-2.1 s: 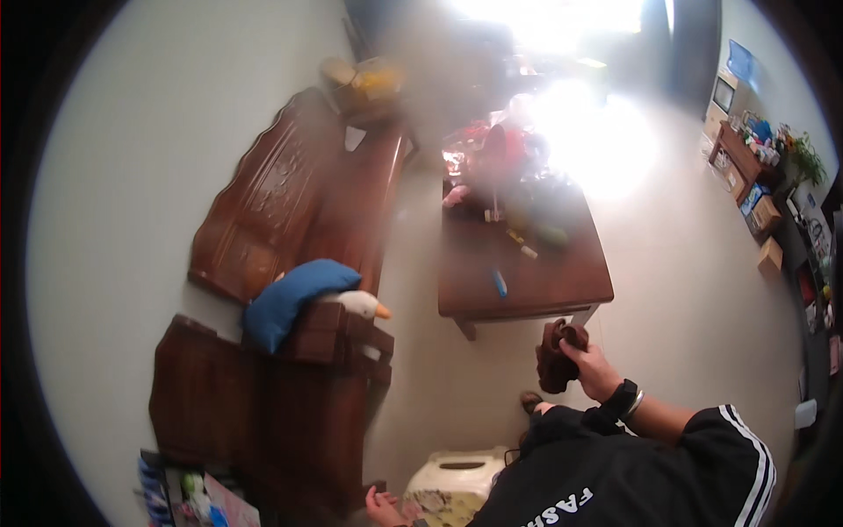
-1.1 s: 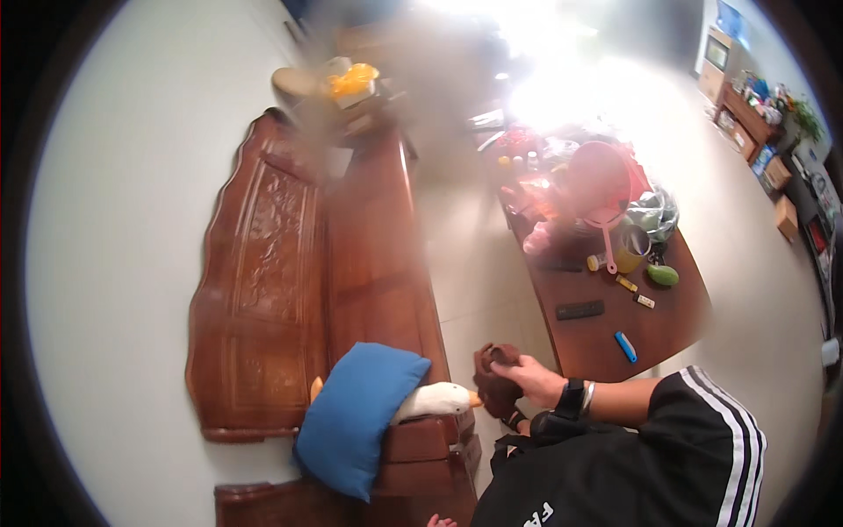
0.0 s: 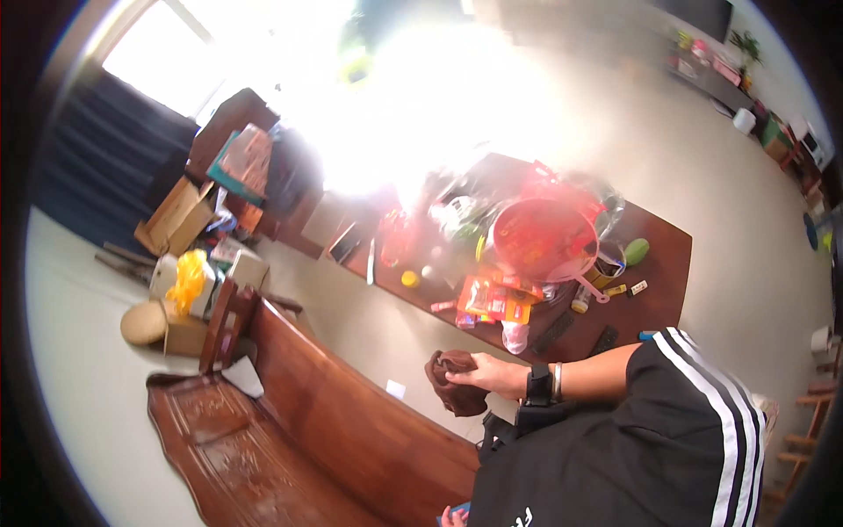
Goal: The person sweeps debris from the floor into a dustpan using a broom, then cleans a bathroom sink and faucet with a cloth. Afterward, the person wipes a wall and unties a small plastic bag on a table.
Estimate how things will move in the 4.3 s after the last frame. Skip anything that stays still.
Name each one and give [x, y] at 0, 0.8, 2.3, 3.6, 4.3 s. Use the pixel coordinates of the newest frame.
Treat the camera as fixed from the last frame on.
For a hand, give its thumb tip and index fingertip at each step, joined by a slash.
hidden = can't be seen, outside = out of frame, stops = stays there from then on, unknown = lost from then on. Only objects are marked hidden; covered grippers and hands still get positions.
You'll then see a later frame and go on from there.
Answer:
brown cloth: [454, 382] [579, 392] [634, 325] [634, 325] hidden
black remote control: [603, 343] [603, 343] [603, 343] [576, 370] hidden
left hand: [452, 511]/[455, 506] [413, 389]/[423, 374] [452, 387]/[464, 380] [457, 370]/[462, 367] [464, 384]/[470, 379]
right hand: [448, 377]/[439, 370] [605, 384]/[604, 374] [535, 342]/[549, 340] [571, 375]/[583, 372] outside

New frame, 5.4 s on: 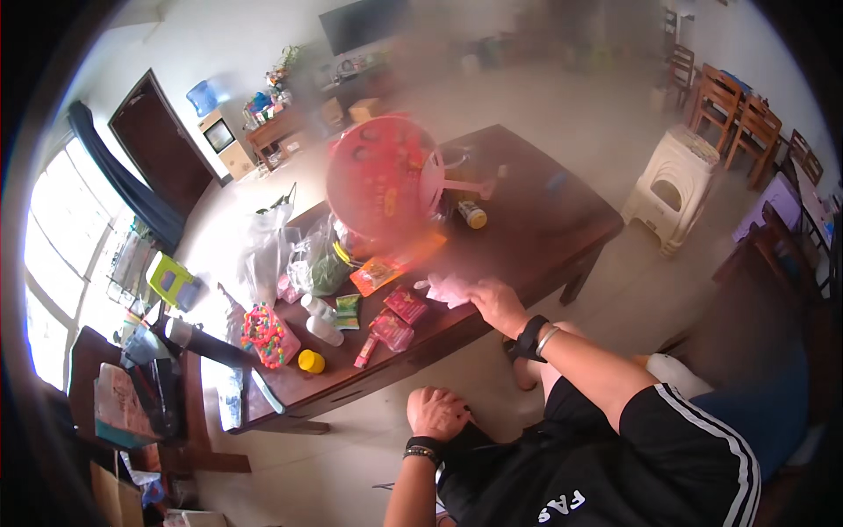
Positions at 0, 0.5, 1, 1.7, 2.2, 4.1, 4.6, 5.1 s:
small pink plastic bag: [448, 289] [505, 328] [493, 345] [501, 339] [507, 352] [472, 364] stops
left hand: [468, 413]/[465, 404] [469, 392]/[462, 370] [468, 364]/[472, 357] [479, 375]/[473, 359] [446, 366]/[450, 364] [450, 363]/[456, 356] [472, 366]/[473, 356] [474, 363]/[474, 359]
right hand: [474, 296]/[467, 291] [514, 304]/[505, 305] [534, 305]/[526, 304] [535, 303]/[528, 306] [540, 302]/[538, 304] [498, 372]/[491, 363] [504, 362]/[503, 356] [499, 367]/[500, 358]

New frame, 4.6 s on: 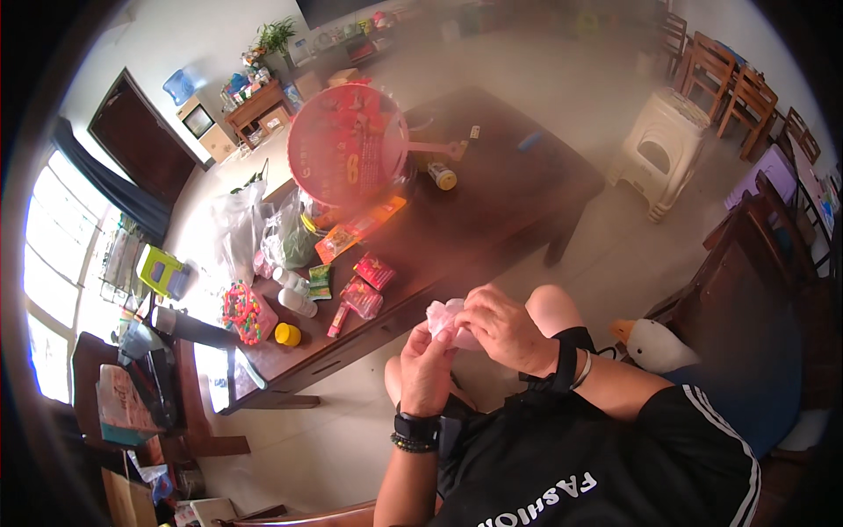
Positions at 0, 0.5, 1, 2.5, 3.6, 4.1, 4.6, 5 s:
small pink plastic bag: [448, 323] [442, 326] [458, 331] [436, 332] [465, 335] [470, 337] [451, 334] [453, 337]
left hand: [436, 332]/[438, 321] [439, 328]/[439, 324] [449, 338]/[446, 318] [391, 337]/[397, 326] [435, 339]/[438, 336] [445, 334]/[452, 333] [434, 330]/[440, 328] [441, 332]/[445, 328]
right hand: [468, 327]/[465, 321] [463, 333]/[463, 323] [470, 319]/[468, 315] [485, 299]/[475, 298] [482, 307]/[473, 305] [480, 317]/[468, 313] [466, 331]/[465, 323] [464, 332]/[464, 325]

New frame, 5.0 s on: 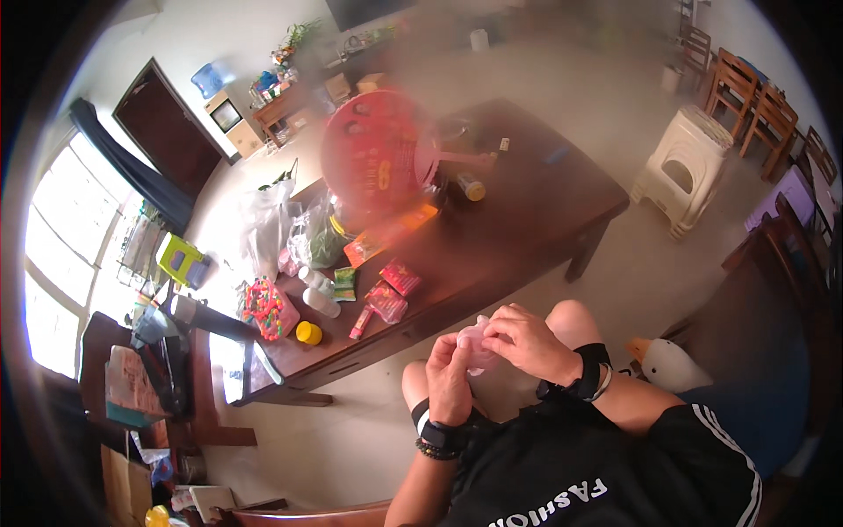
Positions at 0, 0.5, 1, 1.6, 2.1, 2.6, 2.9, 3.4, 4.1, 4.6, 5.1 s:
small pink plastic bag: [476, 347] [477, 341] [488, 355] [489, 353] [490, 356] [482, 352] [482, 348] [487, 365] [485, 359] [499, 364] [486, 364]
left hand: [465, 341]/[468, 337] [483, 351]/[471, 336] [485, 349]/[477, 338] [456, 343]/[460, 335] [470, 343]/[473, 342] [465, 342]/[461, 332] [466, 344]/[461, 330] [459, 343]/[448, 327] [466, 344]/[455, 330] [473, 345]/[474, 337] [474, 347]/[471, 343]
right hand: [487, 342]/[487, 335] [487, 336]/[482, 334] [498, 323]/[496, 323] [496, 335]/[487, 322] [491, 343]/[487, 337] [488, 345]/[487, 337] [488, 346]/[488, 335] [491, 344]/[491, 338] [488, 345]/[486, 337] [494, 333]/[497, 328] [490, 339]/[484, 327]

